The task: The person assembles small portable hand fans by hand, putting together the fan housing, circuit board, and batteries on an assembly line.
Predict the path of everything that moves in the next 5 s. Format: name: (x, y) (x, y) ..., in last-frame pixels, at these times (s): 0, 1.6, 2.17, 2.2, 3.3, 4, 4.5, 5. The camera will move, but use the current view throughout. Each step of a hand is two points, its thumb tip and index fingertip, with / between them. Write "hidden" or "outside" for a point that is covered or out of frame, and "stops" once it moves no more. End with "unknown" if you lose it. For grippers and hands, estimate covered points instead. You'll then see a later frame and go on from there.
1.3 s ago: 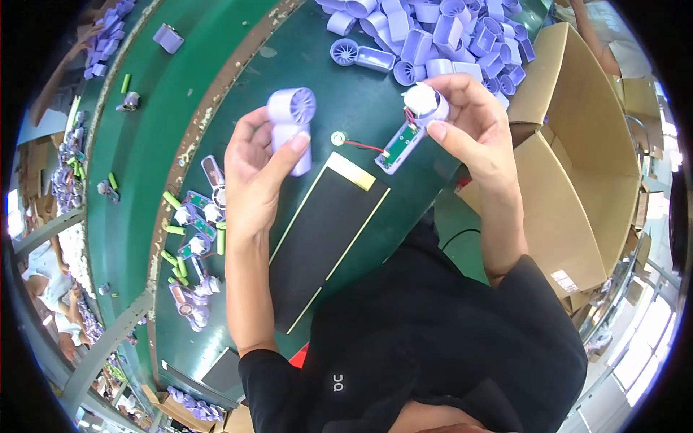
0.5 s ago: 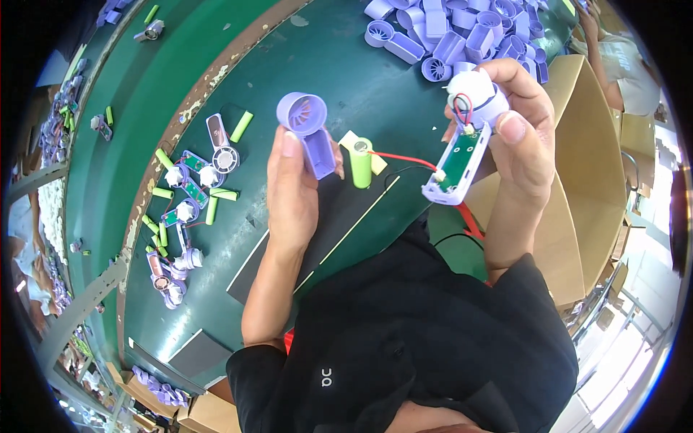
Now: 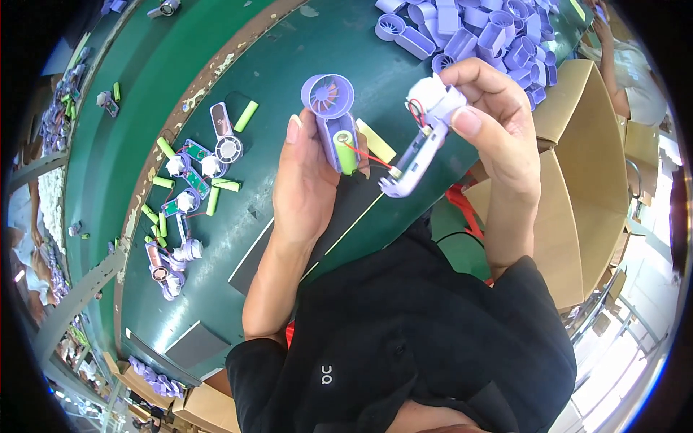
purple fan housing: (332, 117) (342, 121) (343, 121) (343, 121) (340, 122) (355, 136) (351, 135) (337, 140)
fan motor and circuit board assembly: (424, 135) (407, 124) (404, 111) (405, 109) (405, 103) (390, 123) (392, 129) (365, 130)
green battery: (346, 153) (347, 143) (347, 150) (348, 150) (336, 135) (345, 159) (346, 152) (338, 153)
left hand: (280, 118)/(346, 98) (318, 125)/(322, 79) (331, 127)/(331, 79) (331, 127)/(330, 80) (339, 139)/(314, 81) (332, 164)/(336, 93) (351, 166)/(322, 96) (343, 160)/(314, 109)
right hand: (451, 111)/(434, 84) (429, 91)/(405, 89) (427, 82)/(407, 85) (427, 80)/(408, 83) (420, 94)/(412, 77) (377, 148)/(367, 138) (368, 137)/(368, 127) (401, 171)/(399, 149)

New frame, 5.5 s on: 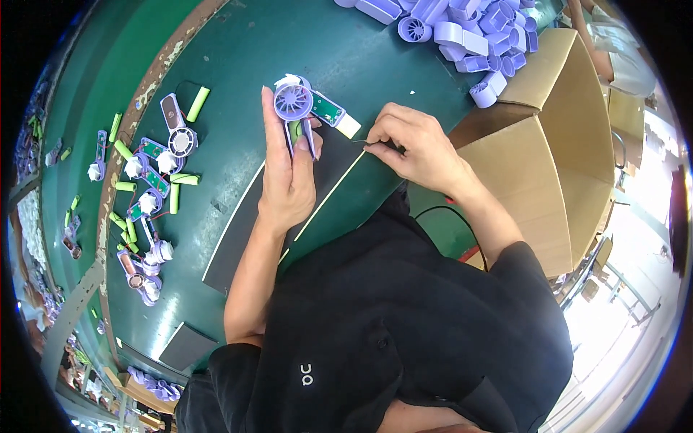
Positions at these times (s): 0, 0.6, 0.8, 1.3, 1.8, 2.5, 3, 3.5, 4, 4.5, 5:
purple fan housing: (296, 118) (284, 122) (281, 129) (257, 126) (264, 123) (290, 97) (290, 98) (282, 99) (286, 96) (259, 110) (267, 100)
fan motor and circuit board assembly: (322, 106) (318, 109) (320, 113) (285, 100) (290, 98) (313, 74) (322, 80) (311, 79) (319, 78) (285, 80) (312, 88)
green battery: (297, 131) (287, 137) (287, 143) (265, 136) (272, 134) (287, 133) (298, 132) (292, 131) (300, 134) (270, 125) (269, 117)
small black foam pad: (361, 143) (347, 135) (346, 126) (359, 109) (359, 104) (366, 102) (349, 113) (343, 118) (350, 136) (343, 130) (350, 131)
left hand: (302, 140)/(266, 89) (295, 149)/(252, 96) (294, 150)/(253, 102) (275, 137)/(228, 104) (282, 138)/(232, 102) (306, 125)/(333, 108) (331, 120)/(336, 119) (327, 120)/(336, 124) (324, 122)/(336, 122) (314, 129)/(320, 127) (332, 140)/(330, 126)
right hand: (373, 146)/(374, 136) (356, 134)/(361, 129) (358, 117)/(353, 109) (382, 107)/(383, 101) (374, 109)/(358, 100) (378, 111)/(373, 98) (365, 115)/(356, 100) (367, 118)/(357, 105) (361, 145)/(349, 113) (355, 142)/(345, 104) (357, 134)/(342, 95)

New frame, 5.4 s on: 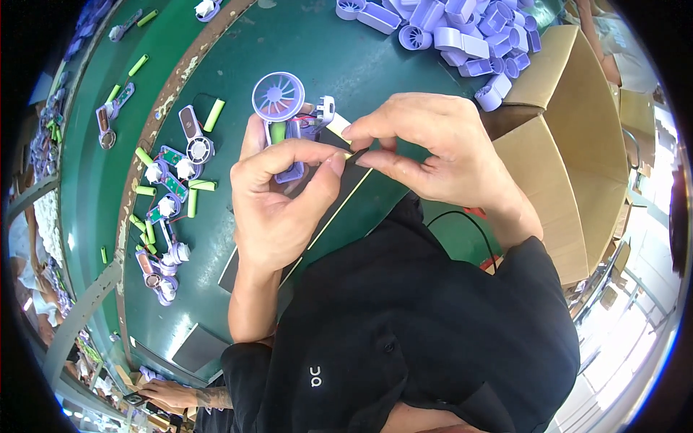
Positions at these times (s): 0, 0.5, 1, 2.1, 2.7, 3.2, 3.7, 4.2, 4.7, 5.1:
purple fan housing: (279, 117) (278, 117) (361, 117) (313, 130) (317, 130) (304, 127) (307, 128) (309, 125) (288, 126) (294, 129)
fan motor and circuit board assembly: (324, 111) (316, 103) (394, 127) (352, 123) hidden hidden hidden hidden (327, 116) (332, 122)
green battery: (278, 134) (287, 151) hidden (310, 155) (318, 156) hidden hidden hidden hidden (300, 171)
small black foam pad: (357, 156) (374, 154) (477, 132) (429, 154) (335, 164) (322, 165) (328, 161) (312, 148) (298, 138) (300, 152)
left hand: (338, 164)/(337, 153) (332, 148)/(334, 145) (399, 166)/(403, 151) (325, 178)/(300, 95) (332, 186)/(278, 96) (332, 176)/(269, 103) (332, 168)/(275, 105) (319, 161)/(272, 106) (306, 150)/(253, 103) (309, 168)/(249, 102)
right hand: (369, 159)/(352, 132) (379, 170)/(363, 164) (474, 147)/(503, 115) (434, 159)/(441, 135) (358, 158)/(371, 155) (337, 155)/(336, 153) (345, 142)/(347, 135) (329, 151)/(326, 145) (304, 147)/(302, 114) (314, 149)/(309, 92)

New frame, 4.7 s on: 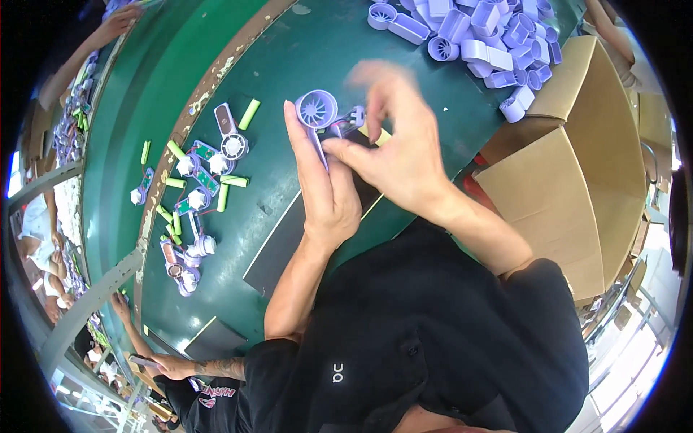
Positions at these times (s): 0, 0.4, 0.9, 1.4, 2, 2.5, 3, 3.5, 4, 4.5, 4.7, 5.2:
purple fan housing: (318, 124) (322, 127) (312, 115) (308, 126) (299, 131) (305, 121) (299, 114) (305, 117) (316, 117) (363, 135) (361, 130) (365, 122)
fan motor and circuit board assembly: (355, 117) (360, 120) (353, 120) (347, 120) (350, 115) (344, 121) (338, 120) (342, 112) (349, 112) (384, 152) (379, 153) (376, 147)
green battery: hidden (329, 166) hidden hidden (308, 171) hidden hidden hidden hidden hidden hidden hidden
small black foam pad: (328, 135) (329, 148) hidden hidden (306, 150) hidden hidden hidden hidden hidden hidden hidden
left hand: (335, 148)/(285, 102) (338, 162)/(282, 100) (357, 147)/(290, 97) (318, 151)/(286, 101) (300, 171)/(264, 100) (309, 136)/(284, 86) (302, 119)/(306, 89) (335, 127)/(295, 80) (347, 142)/(280, 82) (372, 169)/(359, 101) (390, 172)/(351, 121) (387, 158)/(343, 107)
right hand: (333, 145)/(332, 114) (344, 142)/(340, 91) (353, 115)/(337, 81) (314, 142)/(299, 94) (355, 93)/(334, 98) (346, 125)/(334, 79) (336, 124)/(341, 86) (334, 110)/(347, 80) (341, 103)/(347, 75) (338, 54)/(346, 97) (335, 55)/(363, 88) (343, 33)/(373, 92)

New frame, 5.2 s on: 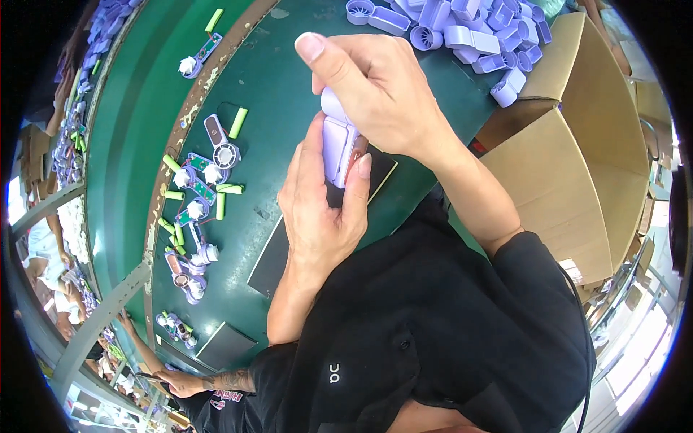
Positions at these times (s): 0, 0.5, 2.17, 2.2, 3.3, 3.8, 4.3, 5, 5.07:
purple fan housing: (336, 130) (337, 136) (345, 139) (340, 137) (110, 85) (122, 71) stops
fan motor and circuit board assembly: (353, 152) (349, 159) (366, 160) (361, 159) (114, 83) (118, 77) (126, 67) stops
purple fan housing: (377, 16) (377, 16) (377, 16) (377, 16) (377, 16) (377, 16) (366, 22) (227, 142) (222, 152)
fan motor and circuit board assembly: (221, 142) (221, 142) (221, 142) (221, 142) (221, 142) (274, 124) (415, 85) (310, 46) (287, 48)
green battery: (237, 122) (237, 122) (237, 122) (237, 122) (237, 122) (276, 107) (367, 90) (284, 84) (276, 93)
left hand: (367, 160)/(319, 115) (357, 158)/(323, 120) (360, 171)/(319, 125) (362, 170)/(320, 126) (121, 86)/(116, 96) (176, 28)/(155, 18) (348, 9)/(332, 9) (188, 135)/(219, 104) (189, 141)/(221, 113)
right hand: (304, 46)/(346, 97) (295, 62)/(340, 100) (377, 66)/(329, 106) (371, 66)/(328, 105) (251, 157)/(237, 141) (299, 155)/(287, 140) (420, 111)/(429, 91) (339, 29)/(308, 20) (315, 24)/(280, 18)

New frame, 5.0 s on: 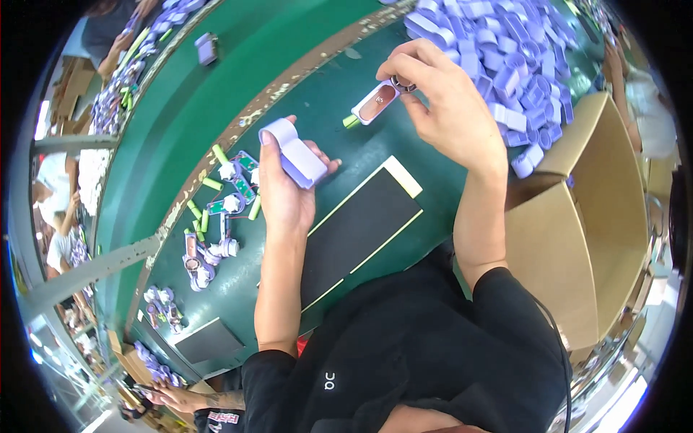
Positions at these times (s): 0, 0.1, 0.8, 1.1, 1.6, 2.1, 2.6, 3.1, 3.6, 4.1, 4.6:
purple fan housing: (292, 153) (283, 161) (334, 154) (352, 171) (349, 167) (335, 164) (354, 171) (357, 172) (344, 167) (323, 165) (326, 163)
fan motor and circuit board assembly: (383, 97) (362, 93) (350, 163) (359, 149) (349, 137) (361, 137) (369, 163) (382, 173) (366, 158) (356, 160) (350, 157)
green battery: (352, 121) (340, 127) (322, 206) (340, 198) (338, 187) (329, 182) (344, 189) (352, 190) (348, 177) (331, 172) (330, 170)
left hand: (258, 135)/(290, 119) (257, 140)/(288, 127) (307, 132)/(341, 118) (328, 159)/(368, 132) (354, 186)/(344, 130) (347, 177)/(335, 129) (358, 192)/(356, 140) (360, 198)/(340, 144) (352, 183)/(329, 141) (335, 178)/(313, 147) (339, 179)/(308, 147)
right hand: (409, 91)/(390, 77) (394, 82)/(372, 68) (394, 125)/(361, 139) (398, 110)/(360, 124) (388, 99)/(346, 108) (396, 123)/(362, 108) (380, 184)/(374, 179) (377, 177)/(380, 172) (433, 196)/(428, 180) (397, 184)/(393, 166) (396, 184)/(395, 172)

